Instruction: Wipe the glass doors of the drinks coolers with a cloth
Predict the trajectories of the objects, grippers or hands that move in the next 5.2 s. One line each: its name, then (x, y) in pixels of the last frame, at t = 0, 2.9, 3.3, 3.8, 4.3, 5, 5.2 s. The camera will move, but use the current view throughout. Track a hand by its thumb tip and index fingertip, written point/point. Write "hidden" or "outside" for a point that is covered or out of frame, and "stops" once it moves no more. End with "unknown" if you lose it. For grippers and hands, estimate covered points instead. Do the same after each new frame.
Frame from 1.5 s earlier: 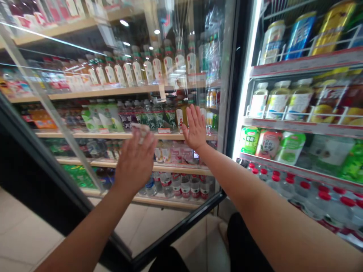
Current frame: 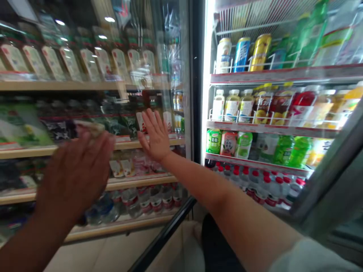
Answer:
small crumpled cloth: (91, 129) (190, 158) (183, 158) (173, 154) (171, 154) (183, 158) (173, 152)
glass cooler door with metal frame: (96, 121) hidden (121, 122) (123, 122) (119, 123) (117, 121) (115, 121)
right hand: (138, 132)/(142, 116) (181, 166)/(183, 155) (181, 163)/(183, 153) (174, 165)/(175, 153) (171, 166)/(170, 154) (179, 166)/(181, 154) (173, 163)/(173, 151)

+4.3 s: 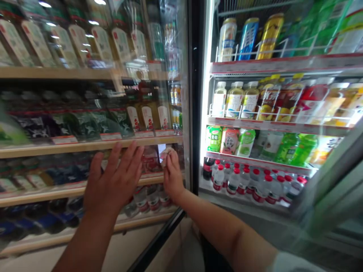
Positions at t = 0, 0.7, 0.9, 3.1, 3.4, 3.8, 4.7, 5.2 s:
small crumpled cloth: (167, 154) (181, 158) (169, 152) (170, 133) (165, 138) (170, 151) (175, 63) (152, 66)
glass cooler door with metal frame: (99, 121) (96, 117) (93, 118) (87, 109) (79, 109) (78, 108) (76, 100) (55, 97)
left hand: (143, 168)/(146, 148) (140, 166)/(146, 147) (140, 166)/(145, 147) (140, 168)/(144, 148) (141, 167)/(139, 146) (141, 167)/(140, 146) (146, 65)/(132, 29) (143, 69)/(135, 29)
right hand: (167, 168)/(166, 154) (176, 167)/(179, 154) (170, 165)/(170, 151) (170, 151)/(172, 135) (165, 152)/(167, 137) (171, 160)/(172, 145) (172, 88)/(169, 69) (168, 83)/(162, 64)

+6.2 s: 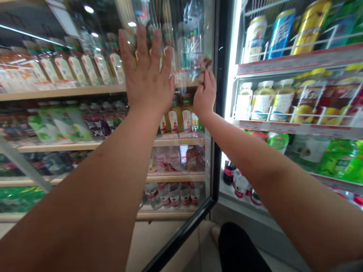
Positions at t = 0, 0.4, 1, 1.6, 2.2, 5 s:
small crumpled cloth: (204, 65) (194, 40) (206, 67) (189, 64) (173, 79) outside
glass cooler door with metal frame: (113, 113) (110, 114) (106, 115) (103, 112) (128, 113) hidden
left hand: (177, 79)/(172, 48) (182, 79)/(183, 46) (179, 79)/(179, 46) (181, 78)/(180, 47) (180, 78)/(181, 44) unknown
right hand: (200, 84)/(197, 72) (190, 70)/(187, 53) (197, 88)/(195, 73) (192, 86)/(189, 69) (188, 98)/(178, 82) (187, 20)/outside

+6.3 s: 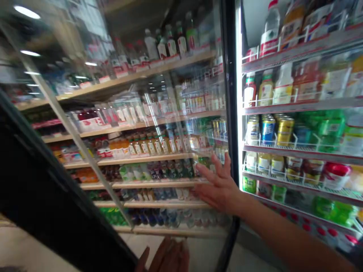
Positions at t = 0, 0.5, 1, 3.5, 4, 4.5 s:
glass cooler door with metal frame: (142, 147) (213, 150) outside (344, 123) stops

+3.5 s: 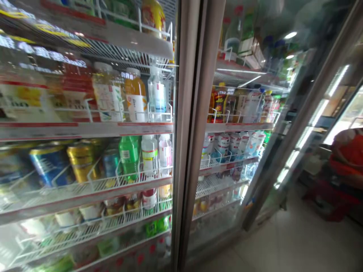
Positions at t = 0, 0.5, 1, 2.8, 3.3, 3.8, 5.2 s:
small crumpled cloth: hidden outside outside (258, 130) (279, 125) (260, 127) (249, 108)
right hand: (243, 263)/(237, 252) outside unknown

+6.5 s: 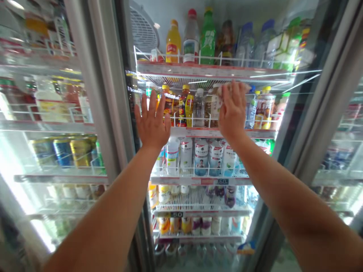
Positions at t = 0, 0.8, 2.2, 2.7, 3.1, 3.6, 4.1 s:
small crumpled cloth: (228, 93) (215, 110) (209, 79) (196, 93) (196, 96) (192, 102) (209, 88)
right hand: (223, 106)/(218, 86) (220, 119)/(207, 107) (203, 92)/(192, 76) (194, 105)/(183, 88) (192, 110)/(179, 92) (189, 117)/(178, 102) (207, 102)/(196, 85)

